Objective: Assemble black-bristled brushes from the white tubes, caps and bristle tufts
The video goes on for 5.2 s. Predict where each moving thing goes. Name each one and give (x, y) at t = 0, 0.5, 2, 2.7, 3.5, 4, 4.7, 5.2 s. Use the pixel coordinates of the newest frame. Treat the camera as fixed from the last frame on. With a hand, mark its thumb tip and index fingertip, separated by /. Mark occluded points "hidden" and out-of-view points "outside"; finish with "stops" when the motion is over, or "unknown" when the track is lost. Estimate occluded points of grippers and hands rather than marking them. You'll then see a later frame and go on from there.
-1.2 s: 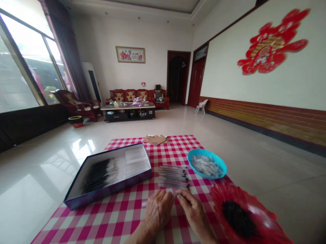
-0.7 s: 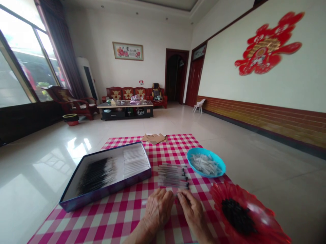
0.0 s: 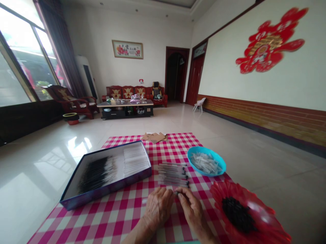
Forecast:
translucent white tube: (160, 197) (160, 197) (158, 198) (162, 194) (157, 197) (158, 196) (88, 166) (114, 175)
thin black-tipped insert: hidden hidden hidden hidden (189, 189) (179, 188) (93, 167) hidden
small black cap: (177, 193) (177, 192) (203, 186) hidden hidden hidden hidden hidden
translucent white cap: (145, 201) (144, 201) (144, 202) (146, 198) (142, 201) (143, 200) (75, 168) (108, 180)
left hand: (171, 195)/(171, 200) (171, 196)/(171, 201) (170, 194)/(173, 193) (171, 195)/(176, 193) (165, 191)/(169, 189) (170, 196)/(174, 195) (104, 159)/(104, 163) unknown
right hand: (180, 193)/(177, 190) (180, 192)/(177, 192) (205, 189)/(200, 184) (183, 192)/(178, 190) (204, 183)/(202, 183) (187, 191)/(186, 186) unknown

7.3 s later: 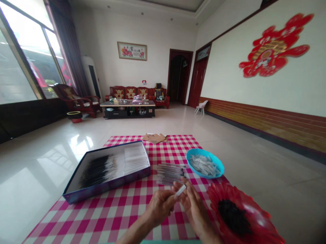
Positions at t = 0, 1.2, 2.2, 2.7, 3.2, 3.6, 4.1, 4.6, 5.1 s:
translucent white tube: (175, 197) (169, 193) (140, 159) (136, 156) hidden hidden hidden hidden hidden
translucent white tube: (170, 182) (170, 182) (170, 182) (170, 182) (173, 185) (171, 185) (166, 189) (162, 195) (158, 194)
small black cap: hidden hidden hidden (185, 186) (185, 186) (185, 186) (181, 189) (178, 192) (175, 191)
translucent white cap: (181, 190) (202, 161) hidden hidden hidden hidden hidden hidden hidden
left hand: (178, 196)/(177, 207) (170, 193)/(168, 202) (142, 160)/(143, 161) (139, 159)/(141, 158) (169, 187)/(171, 190) (173, 192)/(172, 193) (166, 190)/(168, 193) (168, 194)/(171, 196) (170, 192)/(168, 196)

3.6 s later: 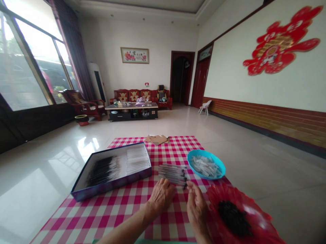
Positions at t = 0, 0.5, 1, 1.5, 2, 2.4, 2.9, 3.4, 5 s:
translucent white tube: (172, 186) (166, 190) (162, 195) (158, 194) (158, 195) (157, 195) (158, 196) (158, 196) (161, 193)
small black cap: (185, 188) (180, 189) (178, 192) (174, 191) (174, 190) (174, 192) (174, 192) (174, 191) hidden
left hand: (173, 193)/(172, 193) (166, 190)/(168, 193) (168, 194)/(171, 197) (169, 192)/(168, 196) (169, 193)/(167, 197) (168, 193)/(166, 198) (168, 193)/(167, 199) (169, 193)/(167, 199) (164, 187)/(168, 185)
right hand: (192, 189)/(189, 182) (183, 190)/(180, 188) (179, 189)/(177, 190) (177, 190)/(175, 190) (177, 191)/(176, 186) (175, 193)/(174, 186) stops

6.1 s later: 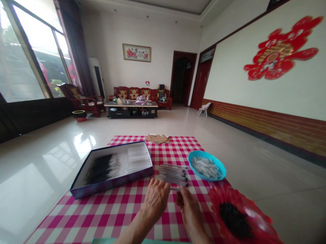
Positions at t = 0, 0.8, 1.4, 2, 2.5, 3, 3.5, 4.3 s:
translucent white tube: (167, 188) (166, 194) (164, 195) (164, 194) (165, 195) (161, 198) (156, 182) (161, 186)
translucent white cap: (177, 189) (176, 192) (181, 189) (196, 161) hidden hidden hidden hidden
left hand: (168, 189)/(168, 192) (170, 195)/(171, 198) (166, 193)/(167, 199) (165, 196)/(167, 198) (166, 197)/(169, 197) (162, 180)/(161, 184) (158, 179)/(154, 174) (159, 189)/(164, 187)
right hand: (182, 187)/(179, 188) (179, 188)/(177, 190) (189, 186)/(186, 184) (196, 163)/(197, 162) (183, 174)/(182, 171) (176, 189)/(171, 194) (175, 193)/(174, 192) (199, 185)/(196, 186)

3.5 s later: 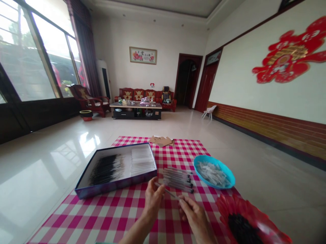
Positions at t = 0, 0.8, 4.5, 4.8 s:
translucent white tube: (160, 186) (165, 191) (137, 160) hidden
left hand: (163, 183)/(158, 178) (163, 194)/(169, 192) (137, 161)/(139, 160) (138, 163)/(140, 161)
right hand: (181, 200)/(179, 198) (207, 193)/(202, 194) (183, 196)/(178, 197) (185, 197)/(182, 191)

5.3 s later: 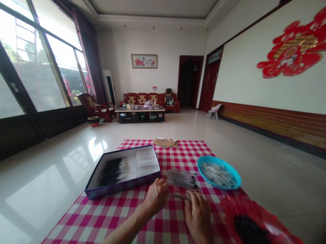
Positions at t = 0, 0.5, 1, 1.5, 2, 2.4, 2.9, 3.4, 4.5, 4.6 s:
translucent white tube: (177, 196) (179, 200) (176, 196) (172, 196) (169, 197) (169, 197) (168, 199) stops
small black cap: (190, 199) (189, 198) (189, 197) (187, 195) (185, 195) (186, 195) (184, 196) (183, 196) (220, 203) hidden
left hand: (168, 189)/(172, 189) (181, 204)/(183, 206) (177, 197)/(181, 196) (181, 197)/(181, 202) (180, 196)/(180, 200) (179, 197)/(179, 201) (179, 198)/(179, 203) (178, 197)/(178, 202) (180, 199)/(182, 202) (181, 199)/(182, 203)
right hand: (188, 200)/(187, 191) (187, 202)/(184, 201) (190, 197)/(187, 195) (188, 195)/(187, 196) (188, 194)/(186, 194) (188, 195)/(186, 191) (186, 196)/(184, 194) (186, 195)/(184, 194) (223, 207)/(219, 202) (208, 204)/(204, 198)

